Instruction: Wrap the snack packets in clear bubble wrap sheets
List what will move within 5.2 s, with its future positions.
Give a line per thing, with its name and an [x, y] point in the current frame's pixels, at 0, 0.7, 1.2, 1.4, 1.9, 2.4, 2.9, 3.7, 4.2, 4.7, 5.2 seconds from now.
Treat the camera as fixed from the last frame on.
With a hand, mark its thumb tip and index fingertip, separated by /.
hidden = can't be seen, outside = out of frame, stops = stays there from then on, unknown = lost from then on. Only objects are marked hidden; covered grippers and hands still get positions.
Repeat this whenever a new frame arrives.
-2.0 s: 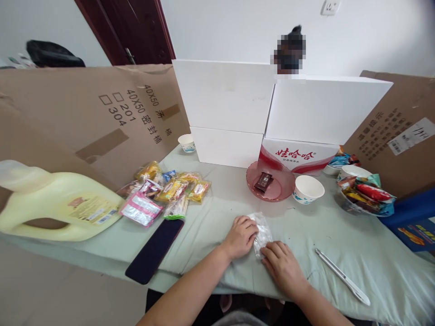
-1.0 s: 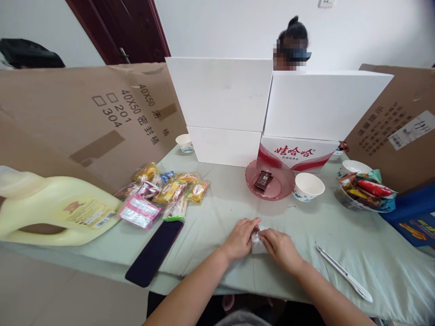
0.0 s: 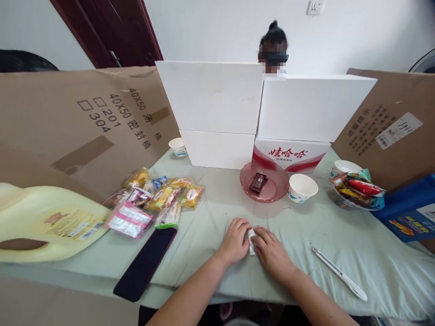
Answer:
clear plastic wrap sheet: [193, 196] [193, 196] [193, 196] [190, 195] [210, 218] [233, 245] [261, 255] [259, 259] [251, 259] [256, 258] [254, 267]
yellow snack packet: [192, 196] [192, 196] [192, 196] [190, 195] [210, 218] [232, 244] [261, 257] [260, 259] [253, 257] [256, 258] [261, 264]
white utility knife: [339, 273] [339, 273] [339, 273] [339, 273] [324, 259] [322, 259] [318, 263] [328, 260] stops
left hand: [245, 238]/[252, 230] [246, 234]/[251, 233] [244, 232]/[249, 227] [215, 204]/[216, 198] [234, 223]/[236, 210] [229, 250]/[237, 222] [255, 271]/[263, 262] [253, 265]/[252, 261] [214, 247]/[214, 236] [242, 256]/[245, 254] [254, 274]/[263, 274]
right hand: [258, 245]/[250, 240] [290, 180]/[292, 178] unknown

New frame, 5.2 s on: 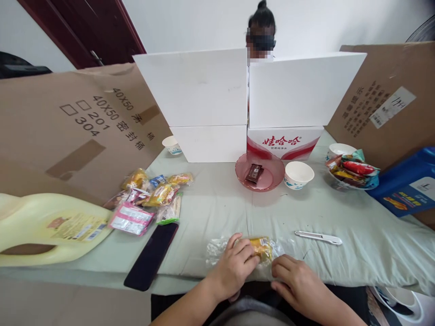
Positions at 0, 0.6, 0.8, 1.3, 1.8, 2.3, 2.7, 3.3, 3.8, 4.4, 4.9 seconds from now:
clear plastic wrap sheet: [253, 252] [238, 255] [243, 255] [250, 259] [249, 261] [260, 252] [255, 257] [237, 250] [242, 244] [243, 254] [236, 240]
yellow snack packet: [260, 248] [251, 245] [252, 241] [256, 228] [251, 226] [263, 180] [267, 180] stops
left hand: [252, 258]/[262, 257] [240, 286]/[244, 288] [238, 262]/[245, 259] [248, 235]/[253, 224] [247, 237]/[248, 215] [248, 237]/[246, 213] [251, 237]/[253, 219] [231, 221]/[233, 211] [217, 295]/[227, 272] [220, 243]/[213, 243] [208, 231]/[204, 234]
right hand: [277, 276]/[274, 281] [272, 251]/[267, 251] [272, 239]/[269, 241] [266, 254]/[267, 253] [261, 234]/[253, 220] [271, 190]/[265, 182] [264, 232]/[261, 216] [265, 269]/[261, 264] [271, 253]/[270, 256] [274, 258]/[270, 252] [262, 236]/[262, 232]

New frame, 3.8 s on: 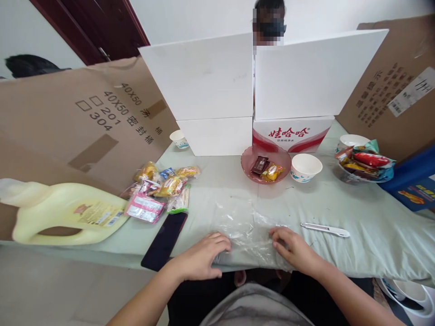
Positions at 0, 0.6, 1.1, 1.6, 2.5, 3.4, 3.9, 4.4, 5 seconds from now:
clear plastic wrap sheet: [247, 233] [248, 242] [242, 229] [245, 235] [247, 224] [250, 227] [248, 228] [251, 219] [251, 214]
left hand: [224, 277]/[233, 258] [226, 231]/[219, 232] [214, 221]/[211, 223] [215, 229]/[215, 232] [218, 211]/[219, 203] [257, 240]/[258, 214] [216, 246]/[223, 233] [213, 222]/[217, 223] [219, 205]/[222, 204]
right hand: [275, 242]/[275, 246] [278, 247]/[274, 241] [267, 226]/[267, 223] [279, 249]/[273, 243] [273, 213]/[273, 205] [257, 235]/[255, 213] [278, 255]/[272, 233] [288, 231]/[284, 230] [282, 211]/[282, 214]

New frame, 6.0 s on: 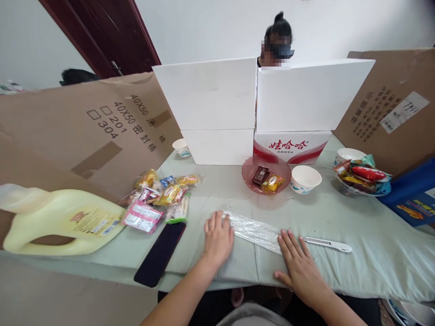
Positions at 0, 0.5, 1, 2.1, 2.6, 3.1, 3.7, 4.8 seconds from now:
clear plastic wrap sheet: [253, 232] [266, 248] [248, 231] [259, 234] [260, 245] [254, 231] [258, 226] hidden
left hand: [231, 229]/[230, 218] [262, 282]/[271, 261] [252, 251]/[243, 221] [253, 230]/[257, 223] [256, 244]/[265, 231] [247, 229]/[252, 209] [252, 230]/[252, 223] [246, 222]/[249, 221]
right hand: [274, 267]/[277, 237] [295, 276]/[288, 274] [249, 213]/[246, 214] [262, 282]/[253, 254] [269, 268]/[262, 264] [256, 220]/[256, 222] [269, 213]/[266, 210] unknown

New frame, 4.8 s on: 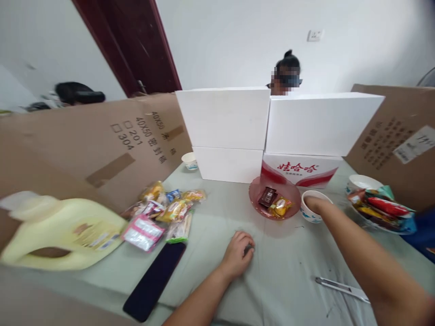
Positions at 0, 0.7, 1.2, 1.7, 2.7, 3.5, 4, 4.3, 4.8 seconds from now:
clear plastic wrap sheet: [194, 195] [193, 197] [225, 198] [269, 263] [270, 262] [262, 253] [264, 269] [264, 286] [271, 291]
yellow snack packet: [194, 195] [192, 197] [225, 198] [263, 258] [265, 259] [263, 258] [259, 271] [270, 249] [261, 206]
white utility knife: [342, 289] [332, 286] [332, 290] [331, 290] [326, 272] [346, 284] stops
left hand: [250, 250]/[254, 249] [222, 206]/[217, 199] [224, 207]/[221, 199] [264, 261]/[264, 256] [249, 237]/[254, 235] [248, 238]/[250, 230] [247, 249]/[250, 243] [245, 258]/[249, 243] [247, 242]/[249, 240]

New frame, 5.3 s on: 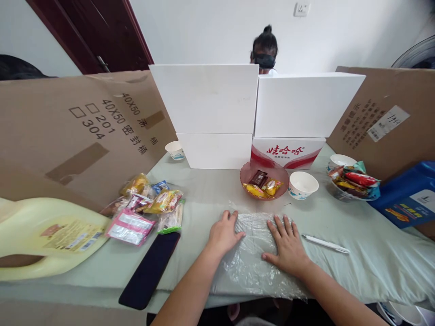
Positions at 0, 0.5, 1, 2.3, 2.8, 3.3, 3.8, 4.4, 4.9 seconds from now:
clear plastic wrap sheet: [260, 254] [255, 251] [261, 258] [245, 235] [244, 237] [250, 237] [245, 237] [254, 243] [254, 241]
left hand: [241, 232]/[238, 212] [237, 224]/[234, 210] [224, 289]/[228, 295] [214, 219]/[213, 217] [261, 257]/[260, 229] [247, 248]/[246, 222] [214, 261]/[222, 248] [211, 247]/[215, 249] [219, 230]/[221, 225]
right hand: [262, 254]/[268, 221] [273, 254]/[277, 226] [304, 294]/[289, 279] [273, 226]/[272, 216] [278, 223]/[277, 214] [258, 247]/[259, 223] [268, 242]/[265, 226] [291, 261]/[285, 260] [287, 237]/[286, 234]

